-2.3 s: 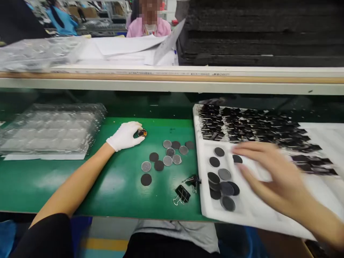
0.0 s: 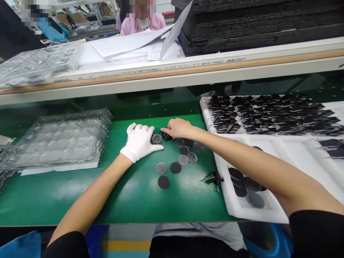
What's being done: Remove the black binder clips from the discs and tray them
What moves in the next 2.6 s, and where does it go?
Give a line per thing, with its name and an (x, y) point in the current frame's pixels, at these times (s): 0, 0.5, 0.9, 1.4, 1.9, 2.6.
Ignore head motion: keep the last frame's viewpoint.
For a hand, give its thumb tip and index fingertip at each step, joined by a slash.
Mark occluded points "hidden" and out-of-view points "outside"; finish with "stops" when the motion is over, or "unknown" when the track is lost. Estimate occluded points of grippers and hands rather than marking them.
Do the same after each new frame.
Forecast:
dark grey disc: (156, 139) (158, 140) (160, 139) (161, 139) (162, 137) (162, 135)
black binder clip: (167, 136) (167, 136) (167, 137) (168, 136) (165, 135) (156, 136)
black binder clip: (213, 178) (213, 178) (213, 178) (213, 178) (214, 182) (170, 133)
left hand: (161, 147)/(153, 131) (162, 143)/(155, 136) (165, 143)/(155, 137) (167, 142)/(157, 137) (169, 147)/(169, 134) (161, 139)/(155, 133)
right hand: (161, 128)/(171, 134) (162, 116)/(163, 115) (167, 117)/(168, 115) (169, 111)/(168, 114) (221, 189)/(214, 192) (179, 129)/(173, 135)

